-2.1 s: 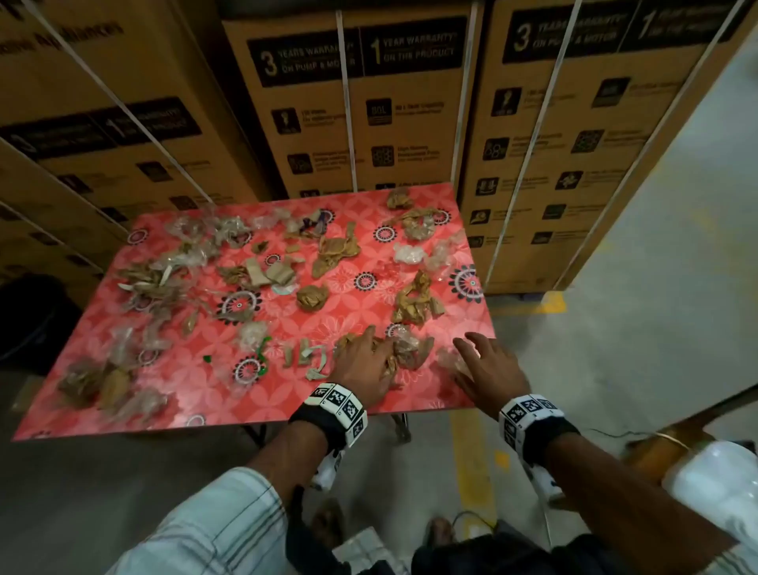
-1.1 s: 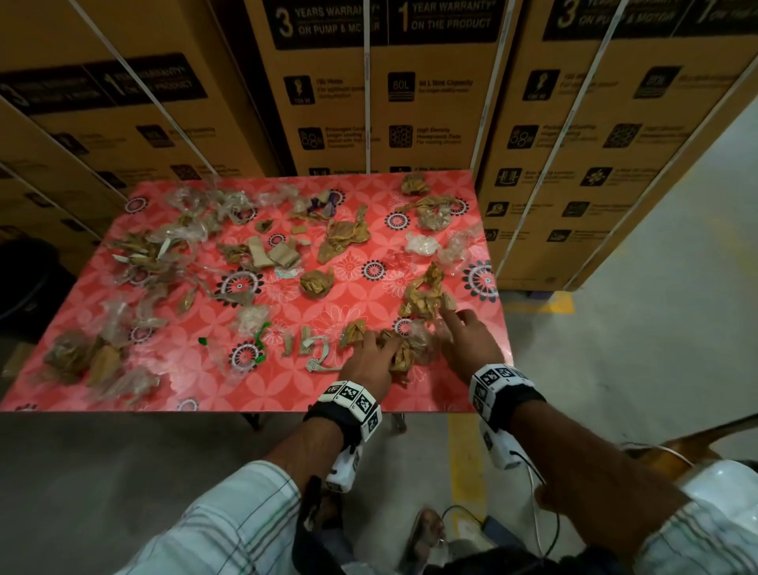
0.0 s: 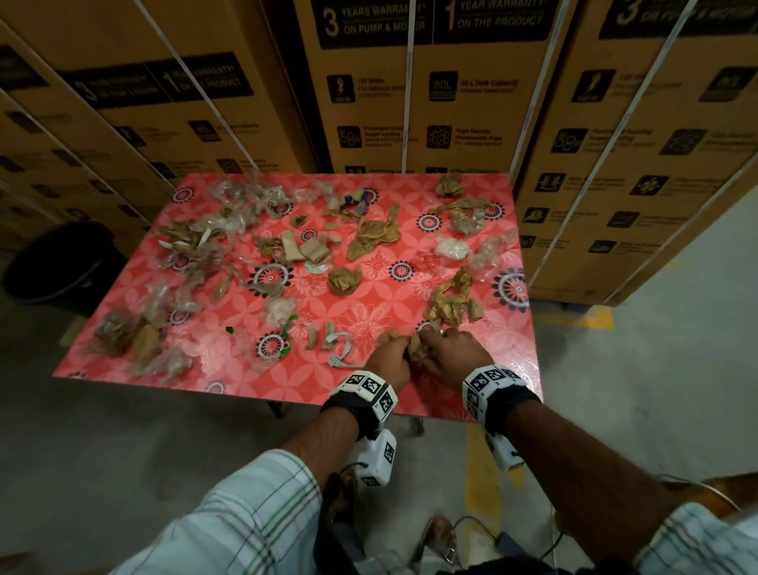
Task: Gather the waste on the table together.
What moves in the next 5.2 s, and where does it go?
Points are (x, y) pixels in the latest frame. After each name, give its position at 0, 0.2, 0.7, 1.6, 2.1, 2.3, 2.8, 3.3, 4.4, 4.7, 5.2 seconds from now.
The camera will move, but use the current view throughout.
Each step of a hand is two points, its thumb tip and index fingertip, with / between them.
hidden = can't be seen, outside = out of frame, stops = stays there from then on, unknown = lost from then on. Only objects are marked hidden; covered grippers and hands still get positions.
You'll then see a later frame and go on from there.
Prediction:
bunch of brown paper and plastic scraps: (417, 349) (418, 352) (392, 360) (415, 362) (410, 353) (410, 356) (426, 357) (420, 360) (305, 256) (309, 256) (314, 251)
beige cardboard scraps: (298, 248) (298, 248) (298, 248) (298, 248) (298, 248) (298, 248) (298, 248) (298, 248) (269, 237) (299, 242) (315, 239)
left hand: (403, 358)/(421, 345) (383, 353)/(396, 338) (371, 349)/(347, 329) (410, 334)/(434, 348) (403, 348)/(410, 339) (423, 398)/(405, 346) (412, 372)/(423, 316) (406, 359)/(419, 346) (305, 257)/(301, 230) (313, 259)/(307, 234) (317, 260)/(319, 233)
right hand: (425, 358)/(422, 330) (425, 364)/(423, 338) (416, 374)/(418, 346) (402, 400)/(413, 345) (415, 385)/(415, 358) (414, 376)/(415, 353) (433, 377)/(436, 328) (420, 375)/(421, 336) (304, 269)/(310, 237) (320, 275)/(322, 245) (297, 289)/(323, 234)

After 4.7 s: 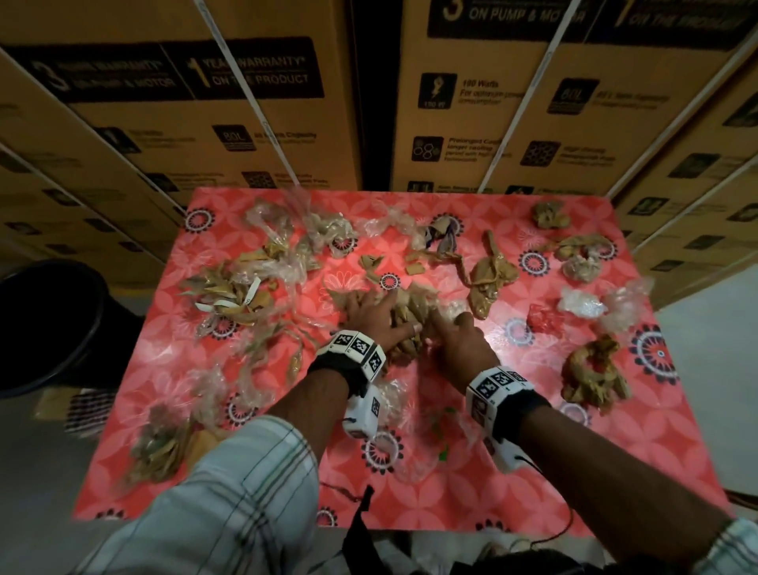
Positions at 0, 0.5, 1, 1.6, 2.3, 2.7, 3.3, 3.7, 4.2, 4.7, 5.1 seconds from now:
beige cardboard scraps: (397, 303) (423, 302) (414, 311) hidden hidden hidden hidden hidden hidden hidden hidden
large crumpled brown tape wad: (595, 373) (595, 373) (595, 373) (595, 373) (595, 373) (595, 373) (595, 373) (595, 373) (595, 373) (589, 355) (565, 341)
left hand: (418, 327)/(396, 286) (424, 328)/(417, 289) (414, 335)/(400, 300) (397, 333)/(400, 326) (408, 344)/(405, 310) (404, 355)/(394, 310) (446, 392)/(436, 362) (480, 385)/(478, 357) (574, 387)/(571, 373) (576, 364)/(568, 338) (560, 347)/(562, 325)
right hand: (432, 350)/(429, 308) (409, 374)/(432, 295) (410, 355)/(408, 320) (429, 367)/(420, 311) (421, 363)/(416, 313) (434, 365)/(429, 312) (452, 358)/(428, 323) (521, 387)/(485, 369) (643, 412)/(620, 383) (598, 366)/(600, 299) (565, 366)/(562, 308)

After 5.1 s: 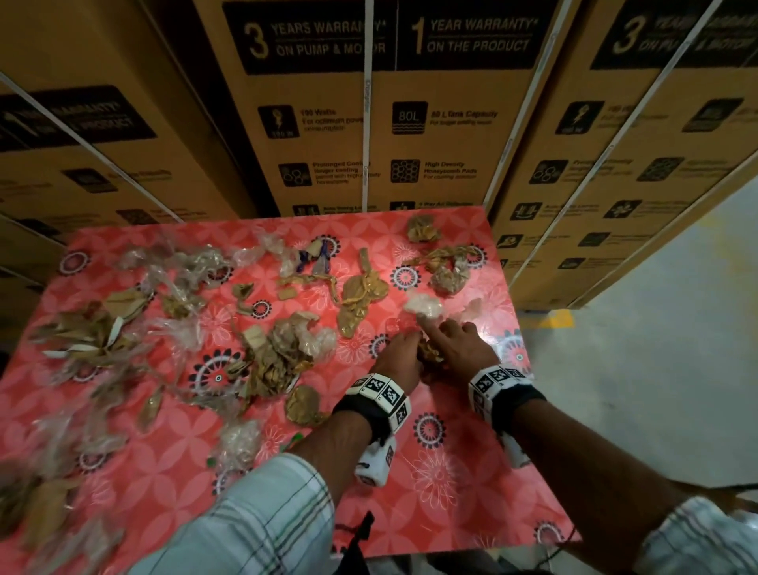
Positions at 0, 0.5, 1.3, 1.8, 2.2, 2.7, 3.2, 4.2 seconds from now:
large crumpled brown tape wad: (431, 353) (458, 374) (428, 350) (424, 333) (428, 349) (418, 343) (409, 332) (429, 341)
long twisted brown tape piece: (360, 293) (360, 293) (360, 293) (364, 278) (394, 294) (395, 298) (396, 295) (397, 289)
left hand: (417, 361)/(423, 338) (439, 376)/(427, 339) (411, 344)/(415, 332) (385, 309)/(383, 284) (405, 322)/(405, 302) (400, 325)/(408, 310) (407, 342)/(405, 321) (414, 337)/(404, 287)
right hand: (425, 379)/(423, 321) (491, 411)/(459, 342) (437, 370)/(428, 338) (435, 341)/(431, 320) (451, 372)/(435, 329) (419, 363)/(419, 297) (415, 322)/(379, 282) (445, 337)/(430, 301)

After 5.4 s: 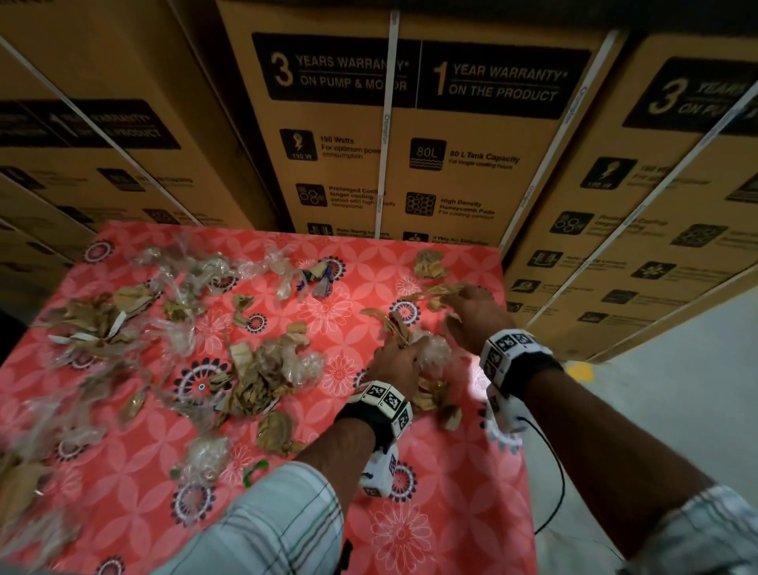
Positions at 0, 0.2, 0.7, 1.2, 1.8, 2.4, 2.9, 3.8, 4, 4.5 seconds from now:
large crumpled brown tape wad: (431, 394) (429, 396) (430, 393) (428, 396) (427, 402) (425, 382) (426, 381) (430, 384) (397, 379) (254, 371)
long twisted brown tape piece: (394, 326) (393, 326) (393, 326) (393, 327) (388, 330) (382, 334) (379, 332) hidden hidden hidden
white plastic wad: (434, 352) (435, 352) (435, 353) (425, 360) (425, 351) (427, 351) (427, 350) (427, 366) (394, 361) (250, 354)
brown tape and clear plastic tangle: (448, 295) (434, 297) (444, 316) hidden hidden hidden hidden hidden hidden hidden
small crumpled brown tape ball: (429, 264) (429, 263) (441, 290) (459, 330) (461, 340) (462, 335) (454, 331) hidden hidden hidden
left hand: (414, 359)/(427, 336) (411, 363)/(424, 336) (412, 361)/(424, 337) (423, 367)/(423, 350) (408, 369)/(420, 340) (422, 401)/(405, 336) (411, 394)/(408, 330) (410, 387)/(421, 361) (374, 383)/(387, 352) (232, 343)/(247, 329)
right hand: (450, 320)/(441, 297) (439, 298)/(423, 264) (420, 319)/(421, 298) (441, 426)/(431, 346) (409, 425)/(432, 358) (425, 387)/(450, 328) (427, 385)/(442, 334) (433, 401)/(435, 357) (393, 393)/(404, 349) (254, 382)/(262, 332)

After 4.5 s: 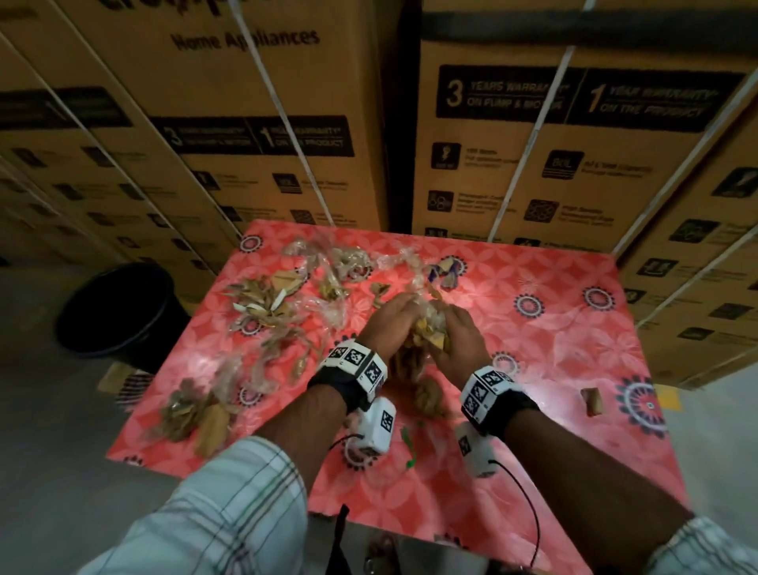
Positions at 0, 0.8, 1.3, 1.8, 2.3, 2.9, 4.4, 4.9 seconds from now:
bunch of brown paper and plastic scraps: (409, 359) (407, 358) (414, 369) (421, 371) (425, 372) (426, 370) (408, 343) (408, 343)
large crumpled brown tape wad: (430, 334) (401, 374) (409, 387) (418, 387) (423, 387) (427, 389) (382, 424) (382, 424)
white plastic wad: (431, 318) (409, 344) (412, 349) (416, 342) (417, 342) (424, 331) (440, 349) (440, 349)
green plastic strip: (407, 446) (407, 446) (407, 446) (407, 446) (407, 446) (407, 446) (321, 432) (268, 430)
crumpled clear plastic film: (235, 463) (235, 463) (235, 463) (235, 463) (235, 463) (235, 463) (234, 458) (256, 456)
left hand: (421, 306)/(426, 298) (392, 353)/(402, 314) (405, 376)/(412, 332) (408, 364)/(410, 330) (415, 379)/(411, 334) (413, 382)/(415, 336) (286, 468)/(298, 456) (240, 473)/(219, 407)
right hand: (426, 345)/(433, 303) (409, 371)/(409, 338) (414, 377)/(418, 340) (432, 399)/(420, 358) (426, 399)/(424, 362) (447, 391)/(430, 350) (300, 494)/(309, 454) (268, 486)/(263, 443)

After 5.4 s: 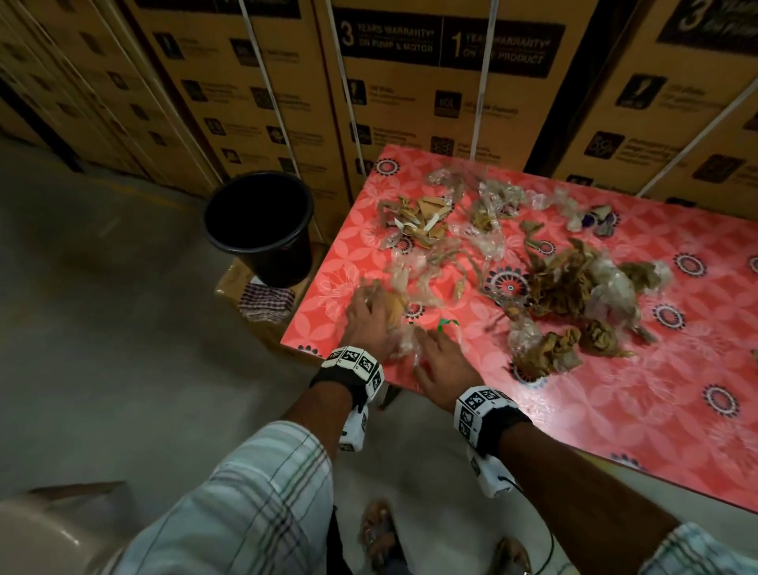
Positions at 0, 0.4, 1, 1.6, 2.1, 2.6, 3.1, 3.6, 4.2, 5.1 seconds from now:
green plastic strip: (445, 324) (435, 319) (420, 312) (406, 316) (401, 342) (408, 334) (420, 314) (425, 331) (427, 326) (426, 294)
clump of brown cardboard and tape: (381, 308) (387, 301) (389, 296) (394, 298) (395, 305) (408, 315) (421, 325) (423, 344) (424, 337) (411, 294)
crumpled clear plastic film: (406, 343) (403, 322) (403, 322) (405, 320) (409, 297) (416, 306) (434, 301) (437, 310) (425, 303) (426, 256)
long clear plastic strips: (420, 270) (420, 270) (420, 270) (433, 256) (426, 281) (429, 272) (431, 268) (448, 285) (426, 278) (424, 241)
brown paper scraps with white strips: (418, 221) (418, 221) (418, 221) (418, 221) (418, 221) (418, 221) (418, 221) (407, 216) (392, 228) (400, 223)
left hand: (401, 328)/(379, 283) (394, 315)/(383, 280) (396, 303)/(388, 279) (394, 305)/(385, 276) (392, 306)/(388, 283) (402, 299)/(408, 292) (405, 265)/(407, 254) (426, 270)/(435, 262) (414, 279)/(427, 247) (394, 233)/(391, 202)
right hand: (416, 365)/(418, 327) (422, 333)/(415, 310) (418, 313)/(411, 300) (409, 310)/(408, 271) (394, 338)/(402, 300) (408, 328)/(414, 280) (416, 308)/(429, 276) (425, 314)/(429, 288) (422, 315)/(434, 264) (433, 266)/(438, 235)

